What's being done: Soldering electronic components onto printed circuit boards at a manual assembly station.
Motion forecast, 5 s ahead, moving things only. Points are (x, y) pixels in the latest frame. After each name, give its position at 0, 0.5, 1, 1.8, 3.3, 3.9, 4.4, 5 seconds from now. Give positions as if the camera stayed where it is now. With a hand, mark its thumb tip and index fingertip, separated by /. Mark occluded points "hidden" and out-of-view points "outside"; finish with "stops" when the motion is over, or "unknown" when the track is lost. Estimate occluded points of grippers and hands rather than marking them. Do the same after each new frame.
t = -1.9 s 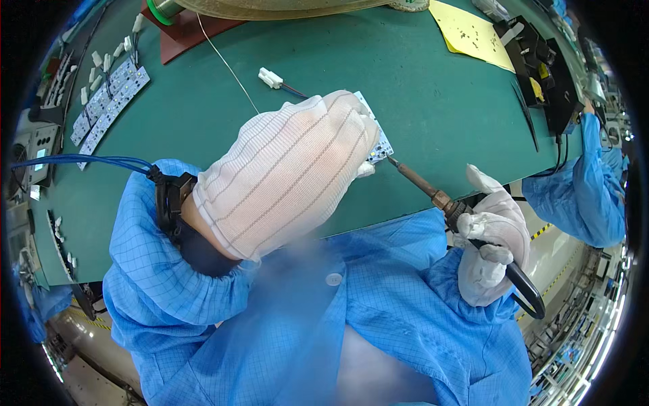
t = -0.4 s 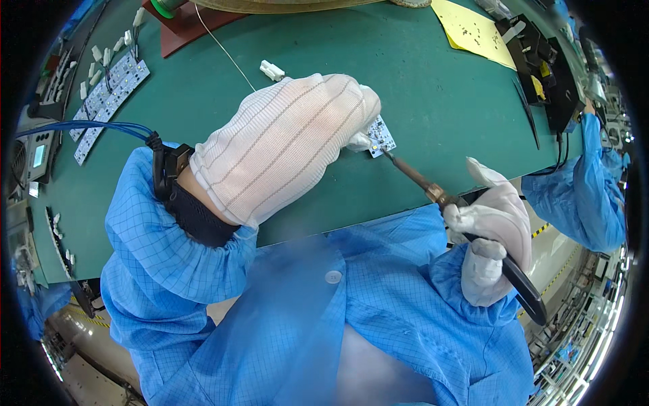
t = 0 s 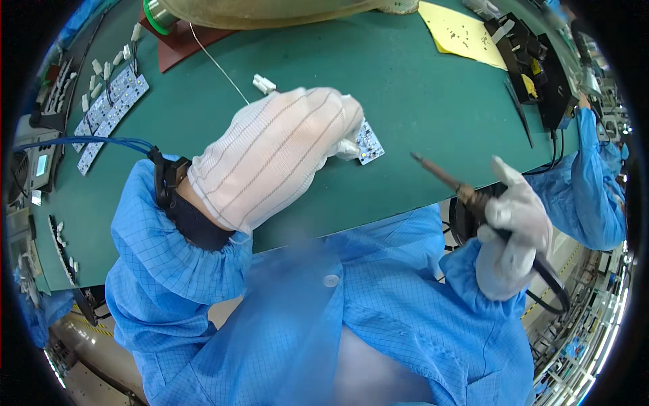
soldering iron: (479, 205) (482, 37) (494, 161) (480, 145) (477, 142) (468, 198) (454, 195) (453, 192)
solder wire strand: (241, 94) (237, 81) (237, 99) (263, 108) (258, 103) (252, 113) (256, 118) (257, 119)
left hand: (338, 146)/(332, 129) (345, 126)/(338, 114) (342, 150)/(330, 135) (360, 152)/(359, 135) (357, 144)/(353, 131) (350, 155)/(343, 143) (348, 160)/(346, 147) (350, 162)/(346, 148)
right hand: (543, 235)/(475, 207) (497, 36)/(476, 18) (514, 226)/(490, 182) (515, 198)/(480, 162) (509, 194)/(476, 151) (486, 234)/(472, 219) (467, 224)/(458, 217) (465, 224)/(457, 212)

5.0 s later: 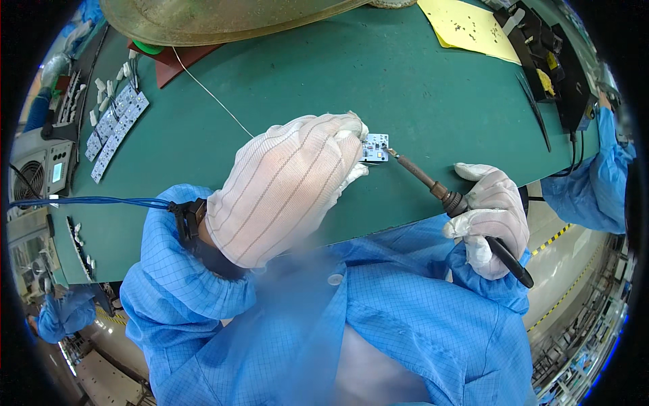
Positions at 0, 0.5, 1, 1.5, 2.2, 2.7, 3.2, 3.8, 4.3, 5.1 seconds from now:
soldering iron: (454, 204) (523, 181) (541, 29) (533, 107) (485, 129) (479, 131) (477, 115) (477, 119) (472, 105) (472, 108)
white circuit board with connector lead: (366, 148) (366, 148) (366, 148) (366, 148) (366, 148) (366, 148) (326, 132) (334, 136) stops
solder wire strand: (245, 130) (245, 135) (251, 130) (207, 104) (199, 94) (208, 98) (210, 132) (217, 119) (206, 98) (194, 85)
left hand: (343, 170)/(336, 156) (342, 176)/(337, 161) (344, 176)/(345, 156) (334, 131)/(318, 112) (330, 119)/(309, 107) (336, 132)/(319, 115) (340, 178)/(307, 139) (332, 188)/(318, 111) (307, 139)/(305, 118) (309, 120)/(291, 100)
right hand: (465, 241)/(459, 226) (551, 258)/(526, 213) (528, 41)/(531, 24) (570, 120)/(542, 86) (543, 121)/(483, 107) (536, 120)/(476, 106) (543, 123)/(478, 91) (548, 141)/(478, 106) (517, 150)/(482, 109) (515, 143)/(476, 103)

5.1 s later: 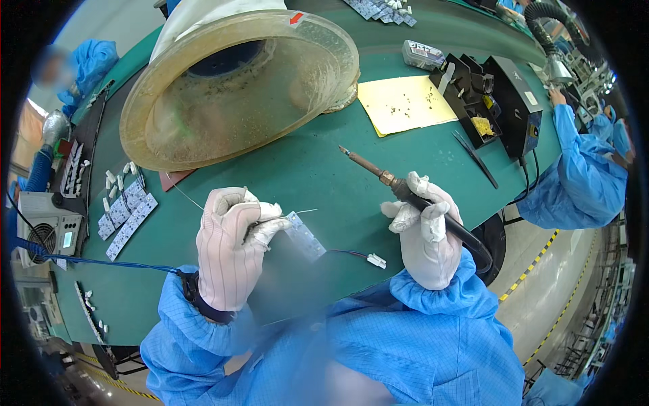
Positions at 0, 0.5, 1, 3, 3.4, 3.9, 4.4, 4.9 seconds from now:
soldering iron: (404, 189) (472, 131) (440, 117) (435, 112) (434, 113) (440, 114) (458, 126) (391, 186)
solder wire strand: (199, 205) (196, 208) (196, 208) (206, 209) (206, 209) (203, 211) (188, 201) (185, 200)
left hand: (282, 225)/(267, 214) (275, 221)/(260, 209) (272, 227)/(262, 214) (282, 234)/(267, 221) (282, 234)/(267, 221) (278, 232)/(265, 220) (269, 208)/(260, 199) (268, 207)/(259, 201)
right hand: (440, 208)/(410, 180) (505, 130)/(485, 122) (459, 102)/(444, 106) (452, 101)/(444, 101) (453, 98)/(441, 103) (467, 96)/(446, 104) (474, 129)/(464, 113) (422, 165)/(399, 166)

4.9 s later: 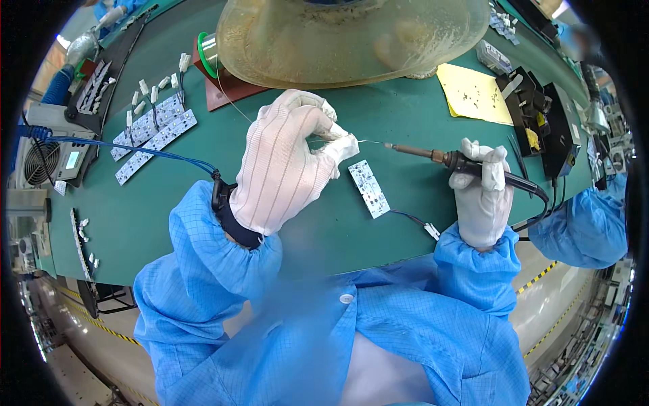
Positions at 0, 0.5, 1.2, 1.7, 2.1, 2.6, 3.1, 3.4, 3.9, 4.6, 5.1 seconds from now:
soldering iron: (458, 162) (454, 161) (488, 134) (506, 115) (468, 154) (469, 155) (477, 153) (511, 129) (500, 122) (496, 121) (494, 118)
solder wire strand: (245, 117) (250, 119) (249, 129) (250, 123) (256, 120) (260, 124) (256, 126) (261, 131) stops
left hand: (344, 147)/(335, 138) (346, 152)/(336, 141) (348, 150)/(340, 140) (347, 145)/(337, 132) (353, 153)/(344, 139) (361, 154)/(350, 138) (356, 152)/(347, 138) (353, 160)/(348, 147) (343, 162)/(338, 145) (343, 169)/(334, 153) (343, 171)/(333, 154)
right hand: (494, 152)/(468, 147) (494, 151)/(462, 147) (513, 128)/(490, 121) (513, 122)/(501, 109) (504, 146)/(483, 143) (503, 148)/(487, 142) (514, 149)/(492, 142) (545, 131)/(516, 123) (521, 120)/(506, 120) (511, 119)/(504, 118) (511, 117)/(503, 117)

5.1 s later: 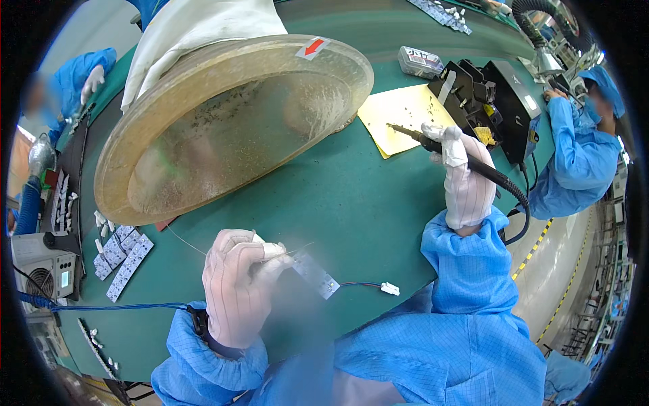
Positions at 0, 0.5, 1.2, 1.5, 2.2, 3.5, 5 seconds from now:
soldering iron: (432, 143) (431, 143) (434, 145) (430, 143) (426, 146) (391, 264) (358, 272)
right hand: (450, 135)/(442, 135) (447, 137)/(438, 136) (453, 137)/(443, 136) (447, 139)/(440, 135) (436, 144)/(436, 144) (438, 279)/(403, 270) (399, 296)/(372, 280)

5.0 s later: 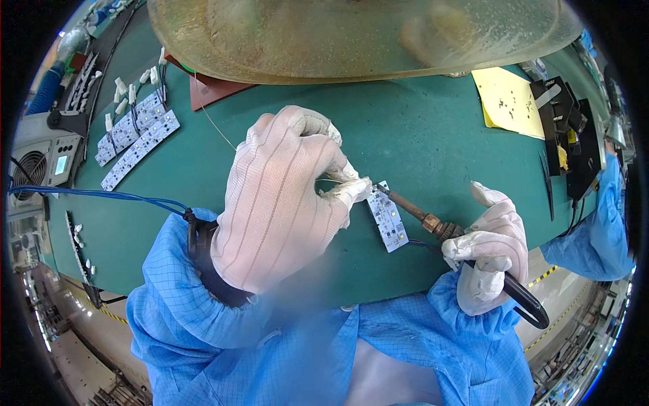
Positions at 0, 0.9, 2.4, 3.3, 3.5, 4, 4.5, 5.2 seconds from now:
soldering iron: (449, 233) (447, 235) (447, 238) (445, 238) (445, 238) (445, 238) (460, 243) (463, 241)
right hand: (499, 277)/(450, 248) (497, 278)/(447, 252) (496, 283)/(438, 252) (496, 289)/(438, 254) (493, 288)/(438, 255) (493, 291)/(437, 256) (511, 296)/(448, 261) (516, 289)/(459, 253)

